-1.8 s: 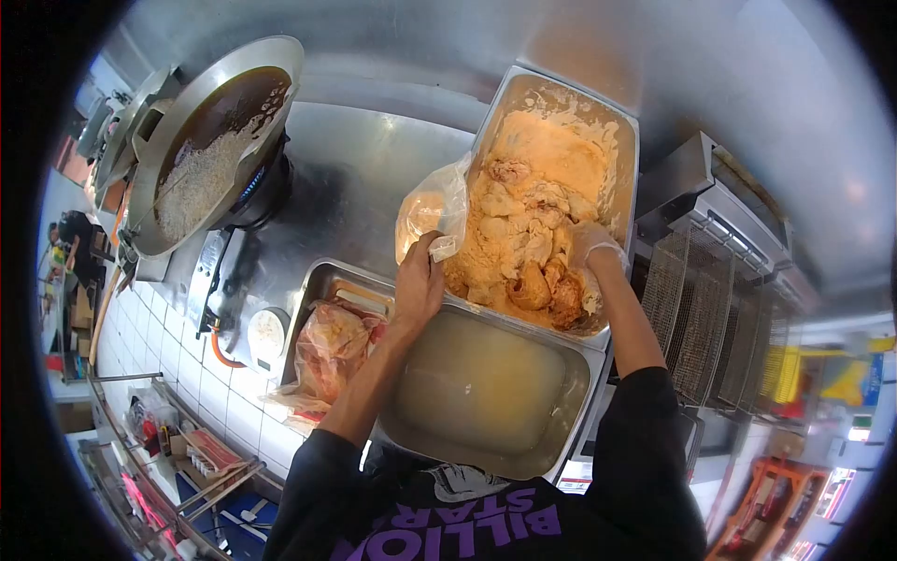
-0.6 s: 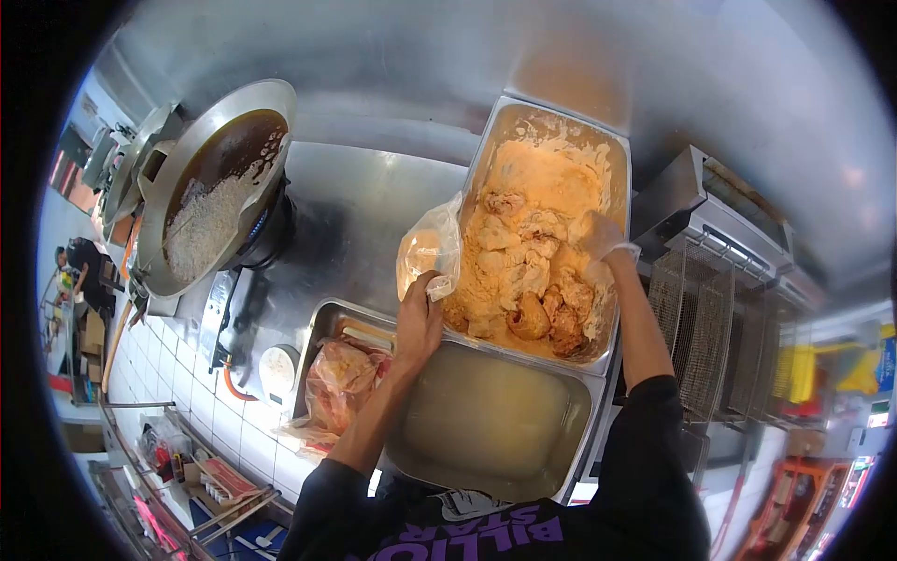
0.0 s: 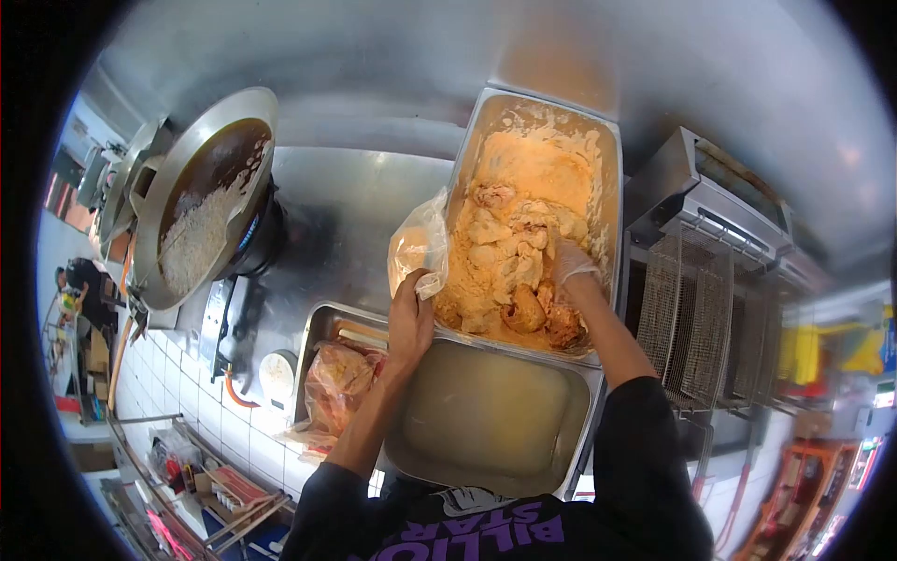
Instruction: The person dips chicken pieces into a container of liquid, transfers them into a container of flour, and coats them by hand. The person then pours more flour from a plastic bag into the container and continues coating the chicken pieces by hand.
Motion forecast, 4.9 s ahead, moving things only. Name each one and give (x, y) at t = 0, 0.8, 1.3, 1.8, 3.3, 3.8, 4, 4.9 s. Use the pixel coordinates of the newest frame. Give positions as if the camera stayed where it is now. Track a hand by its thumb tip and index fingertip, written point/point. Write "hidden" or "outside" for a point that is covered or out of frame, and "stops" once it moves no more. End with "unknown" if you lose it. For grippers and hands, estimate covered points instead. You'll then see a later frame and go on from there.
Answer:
clear plastic bag of flour: (418, 248) (421, 244) (420, 246) (418, 248) (407, 260) stops
handful of floured chicken pieces: hidden hidden hidden (565, 202) (499, 397) (472, 389) (468, 395) (503, 402)
right hand: (552, 275)/(557, 230) (574, 184)/(578, 170) (556, 209)/(554, 201) (559, 219)/(559, 196) (484, 409)/(475, 386) (456, 398)/(458, 380) (452, 399)/(457, 385) (508, 423)/(493, 402)

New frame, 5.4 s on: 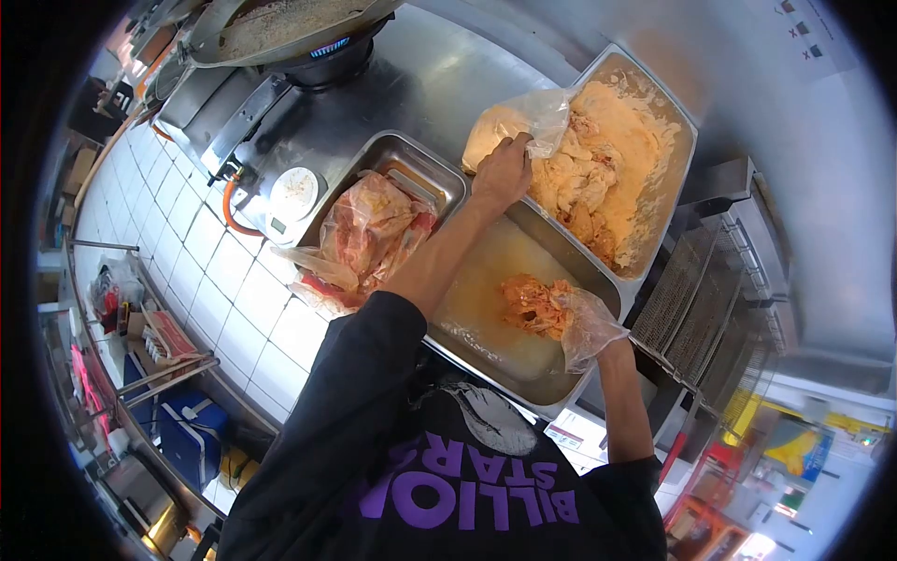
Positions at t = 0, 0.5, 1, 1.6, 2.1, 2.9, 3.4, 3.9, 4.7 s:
clear plastic bag of flour: (516, 128) (520, 126) (524, 123) (531, 119) (534, 119) (525, 121) stops
handful of floured chicken pieces: (538, 306) (561, 296) (615, 231) (618, 223) (618, 223) hidden hidden hidden hidden
handful of floured chicken pieces: hidden hidden hidden (599, 166) (603, 165) (601, 161) (577, 157) (591, 158) (527, 289)
right hand: (558, 290)/(549, 283) (591, 281)/(582, 272) (630, 229)/(634, 223) (572, 195)/(578, 180) (570, 183)/(582, 172) (583, 166)/(583, 154) (563, 171)/(571, 162) (586, 162)/(593, 159) (538, 299)/(539, 274)

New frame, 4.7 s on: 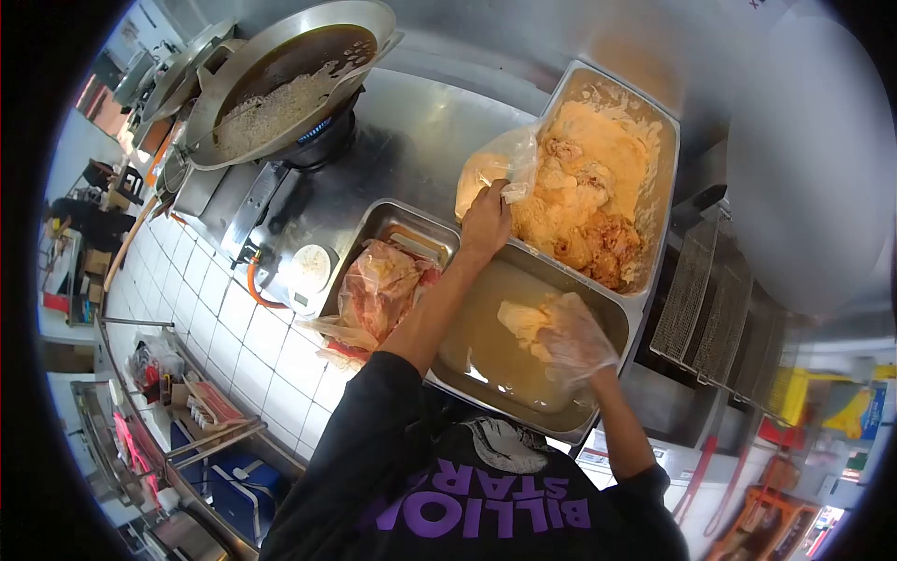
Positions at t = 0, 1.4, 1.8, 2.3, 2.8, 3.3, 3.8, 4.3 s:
handful of floured chicken pieces: (530, 325) (508, 317) (481, 312) (501, 286) (523, 310) (533, 334) (557, 333) (591, 320)
right hand: (542, 332)/(539, 308) (514, 318)/(507, 299) (478, 316)/(477, 294) (493, 296)/(490, 280) (525, 312)/(518, 283) (550, 352)/(542, 324) (578, 338)/(569, 316) (606, 318)/(603, 290)

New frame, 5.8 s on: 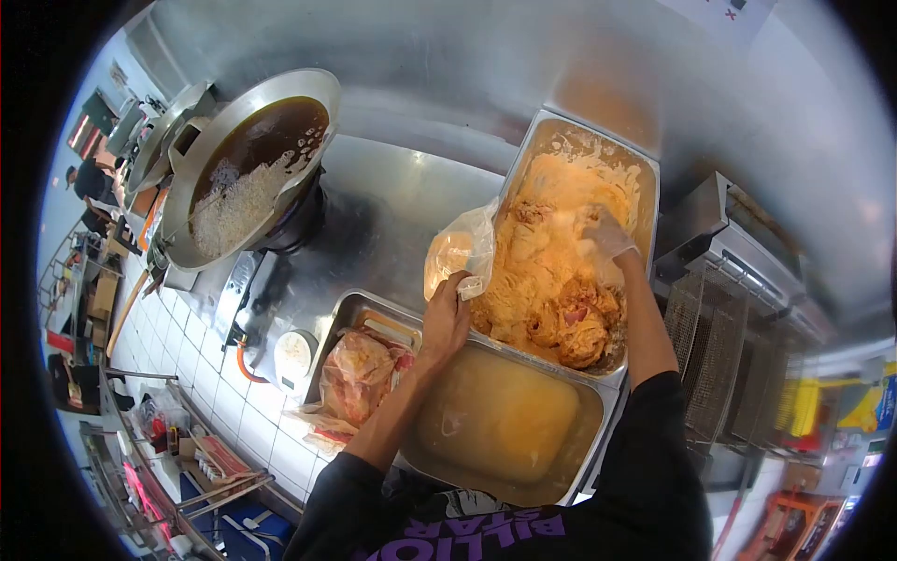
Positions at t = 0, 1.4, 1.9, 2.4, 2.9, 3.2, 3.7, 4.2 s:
clear plastic bag of flour: (460, 252) (452, 263) (453, 265) (448, 270) (449, 263) (448, 264) (449, 267) hidden
handful of floured chicken pieces: (583, 224) hidden hidden (522, 396) (519, 393) (512, 383) (497, 409) (522, 419)
right hand: (578, 228)/(582, 201) (579, 230)/(589, 211) (555, 257)/(564, 222) (487, 386)/(486, 353) (499, 391)/(502, 376) (500, 394)/(506, 389) (499, 416)/(489, 395) (532, 400)/(517, 394)

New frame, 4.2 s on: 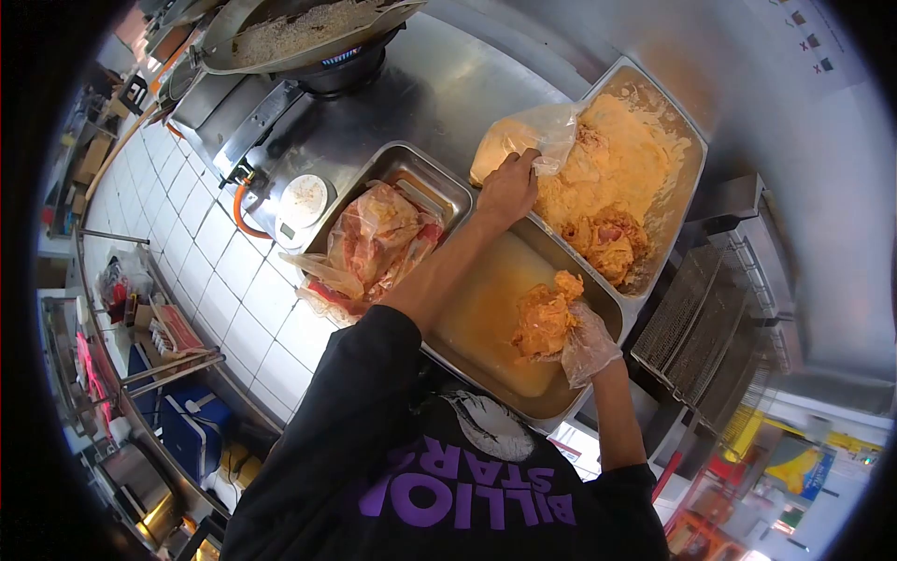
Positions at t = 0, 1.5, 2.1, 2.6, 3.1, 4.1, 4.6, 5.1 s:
handful of floured chicken pieces: (548, 317) (476, 334) (639, 267) hidden hidden hidden hidden hidden
handful of floured chicken pieces: hidden hidden hidden hidden hidden (620, 152) (592, 134) (609, 127)
right hand: (566, 297)/(547, 290) (489, 348)/(477, 326) (649, 273)/(644, 244) (608, 210)/(614, 180) (583, 186)/(585, 173) (631, 144)/(632, 152) (588, 145)/(591, 117) (599, 122)/(612, 120)

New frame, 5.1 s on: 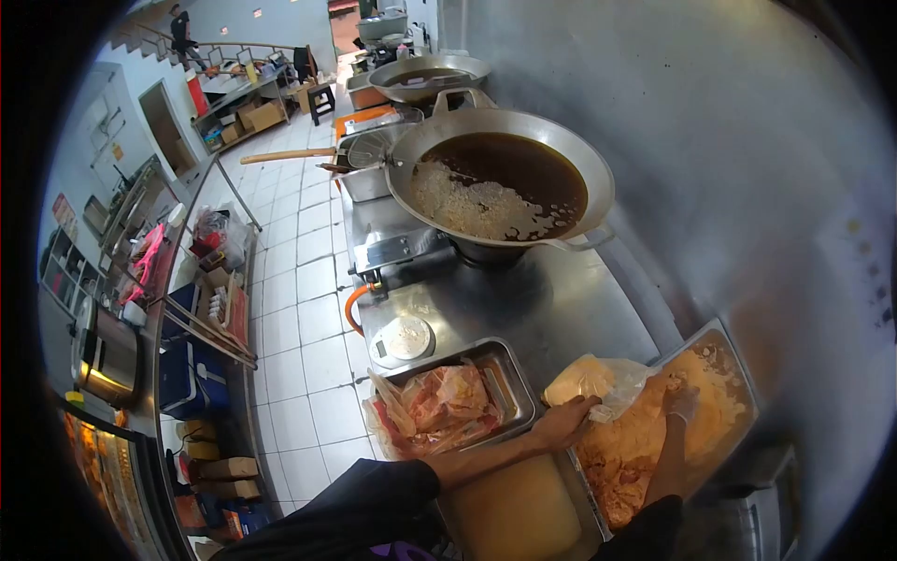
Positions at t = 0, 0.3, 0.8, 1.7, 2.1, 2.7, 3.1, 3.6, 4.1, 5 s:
handful of floured chicken pieces: (677, 384) (714, 416) (537, 522) (529, 492) (549, 512) (570, 536) (544, 521) (603, 509) (624, 480) (627, 485)
left hand: (588, 417)/(598, 397) (591, 410)/(601, 391) (576, 423)/(583, 394) (363, 411)/(379, 411) (369, 414)/(385, 414) (375, 427)/(391, 427) (378, 437)/(394, 436) (405, 456)/(420, 453) (443, 468)/(458, 460) (600, 431)/(610, 384)
right hand: (670, 378)/(682, 378) (707, 418)/(712, 410) (538, 522)/(553, 510) (519, 487)/(525, 482) (554, 508)/(562, 499) (573, 540)/(597, 519) (553, 520)/(562, 510) (598, 514)/(601, 518) (623, 471)/(642, 463) (623, 458)/(635, 459)

